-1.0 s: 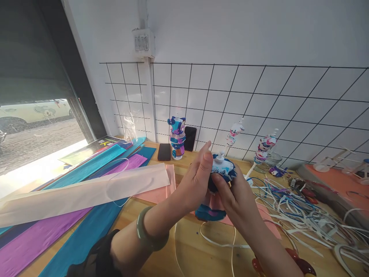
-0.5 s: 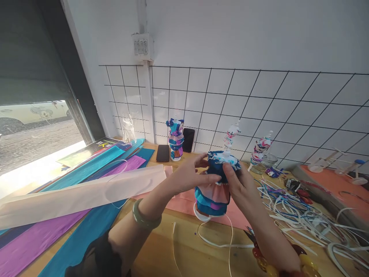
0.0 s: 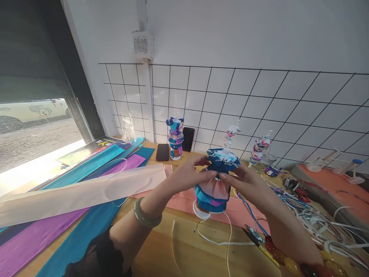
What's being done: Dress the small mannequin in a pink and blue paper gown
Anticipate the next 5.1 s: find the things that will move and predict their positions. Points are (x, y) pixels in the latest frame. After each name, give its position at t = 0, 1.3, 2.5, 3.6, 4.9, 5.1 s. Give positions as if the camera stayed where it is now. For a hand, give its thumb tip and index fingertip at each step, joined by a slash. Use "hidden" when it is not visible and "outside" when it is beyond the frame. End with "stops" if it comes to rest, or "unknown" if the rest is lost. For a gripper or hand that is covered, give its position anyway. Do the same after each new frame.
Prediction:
left hand: (218, 173)/(217, 161) (216, 171)/(217, 166) (213, 167)/(219, 165) unknown
right hand: (218, 173)/(214, 167) (222, 174)/(216, 172) (226, 173)/(222, 175) (227, 177)/(222, 174) (243, 204)/(232, 191) (243, 224)/(229, 203)

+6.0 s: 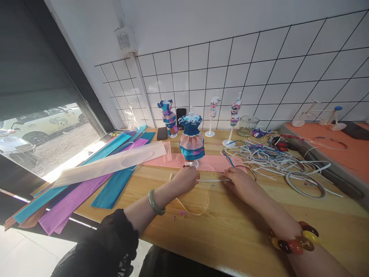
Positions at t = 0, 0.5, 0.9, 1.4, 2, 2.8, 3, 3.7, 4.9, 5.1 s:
black and yellow thread snips: (229, 179) (234, 177) (235, 178) (241, 170) (230, 194) (230, 194) (230, 194) (230, 194) hidden hidden
thin white tape strip: (210, 181) (215, 181) (216, 183) (221, 181) (224, 181) (224, 169) (223, 169) (214, 164) hidden hidden
left hand: (197, 182)/(199, 182) (202, 184)/(204, 184) (202, 184)/(203, 187) (218, 185)/(216, 182) (213, 180)/(211, 185) (220, 171)/(220, 166) (219, 170)/(219, 172) (212, 161)/(206, 169) (189, 135)/(191, 137) (189, 135)/(190, 137)
right hand: (226, 182)/(220, 182) (239, 181)/(236, 183) (238, 183)/(236, 180) (236, 171)/(240, 182) (241, 184)/(243, 187) (229, 169)/(227, 171) (226, 171)/(225, 173) (229, 176)/(230, 181) (195, 134)/(196, 138) (195, 135)/(198, 139)

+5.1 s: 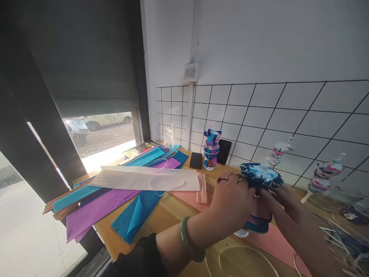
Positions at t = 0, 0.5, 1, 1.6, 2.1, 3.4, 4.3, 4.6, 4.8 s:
small mannequin in pink and blue ruffled gown: (258, 200) (263, 202) (261, 202) (260, 202) (258, 202) (253, 213) (259, 220) stops
left hand: (254, 190)/(250, 190) (257, 192)/(255, 194) (257, 192)/(260, 189) (253, 188)/(257, 192) (250, 185)/(255, 184) (259, 180)/(265, 187) (270, 188)/(276, 190) (269, 187)/(275, 192) (266, 182)/(270, 195)
right hand: (262, 192)/(261, 197) (264, 193)/(268, 203) (263, 190)/(259, 194) (261, 191)/(259, 196) (261, 190)/(256, 191) (261, 195)/(263, 210) (271, 190)/(274, 213) (269, 189)/(271, 214) (269, 189)/(267, 209)

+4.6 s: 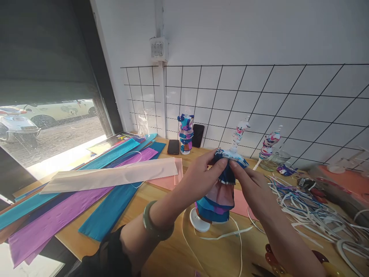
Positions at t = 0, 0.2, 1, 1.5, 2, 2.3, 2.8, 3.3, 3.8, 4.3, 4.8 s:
small mannequin in pink and blue ruffled gown: (220, 189) (219, 190) (216, 190) (221, 193) (216, 192) (224, 193) (225, 195) (226, 194) (232, 190) (231, 185) (221, 180)
left hand: (228, 160)/(233, 164) (225, 156)/(229, 167) (222, 149)/(228, 161) (223, 148)/(232, 163) (224, 151)/(232, 156) (222, 150)/(230, 152) (231, 158)/(230, 146) (233, 161)/(228, 145) (233, 168)/(225, 159) (227, 164)/(229, 175) (218, 162)/(219, 174)
right hand: (228, 162)/(231, 182) (228, 162)/(227, 179) (228, 162)/(225, 181) (235, 158)/(220, 166) (231, 160)/(227, 181) (238, 156)/(222, 164) (238, 158)/(221, 163) (238, 159)/(221, 168) (247, 155)/(234, 174) (237, 156)/(237, 178) (224, 166)/(220, 167)

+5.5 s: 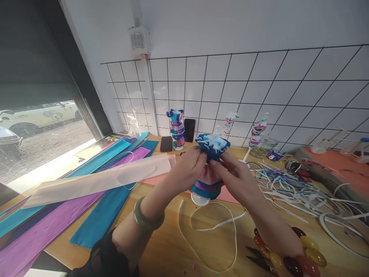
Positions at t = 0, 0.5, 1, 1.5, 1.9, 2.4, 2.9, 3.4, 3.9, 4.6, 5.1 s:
small mannequin in pink and blue ruffled gown: (209, 169) (208, 171) (209, 171) (211, 170) (213, 167) (215, 168) (216, 171) (216, 170) (217, 172) (218, 171) (215, 175)
left hand: (207, 152)/(211, 159) (205, 152)/(210, 159) (206, 153)/(210, 161) (209, 156)/(213, 160) (207, 155)/(211, 153) (215, 161)/(217, 159) (216, 162)/(217, 156) (215, 162)/(217, 158) (216, 161)/(218, 156) (226, 164)/(216, 140) (234, 175)/(209, 138)
right hand: (211, 161)/(207, 164) (212, 159)/(206, 162) (213, 160)/(207, 156) (214, 160)/(209, 159) (215, 158)/(211, 156) (223, 160)/(217, 167) (223, 162)/(216, 163) (220, 161)/(223, 173) (221, 161)/(224, 172) (220, 163)/(216, 164) (218, 170)/(210, 157)

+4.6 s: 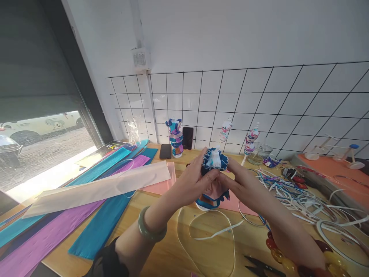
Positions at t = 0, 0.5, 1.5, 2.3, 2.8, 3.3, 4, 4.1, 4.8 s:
small mannequin in pink and blue ruffled gown: (213, 178) (210, 182) (208, 183) (208, 185) (210, 188) (210, 187) (201, 184) (201, 185) (205, 184)
left hand: (220, 171)/(211, 148) (227, 182)/(205, 146) (237, 192)/(207, 148) (235, 193)/(215, 157) (235, 209)/(220, 161) (239, 206)/(222, 164) (226, 182)/(209, 145) (225, 181)/(208, 145) (229, 190)/(213, 145)
right hand: (215, 170)/(212, 172) (213, 177)/(205, 165) (212, 186)/(201, 167) (217, 188)/(204, 178) (223, 188)/(212, 174) (221, 186)/(216, 180) (218, 173)/(205, 156) (222, 169)/(207, 156) (193, 189)/(199, 155)

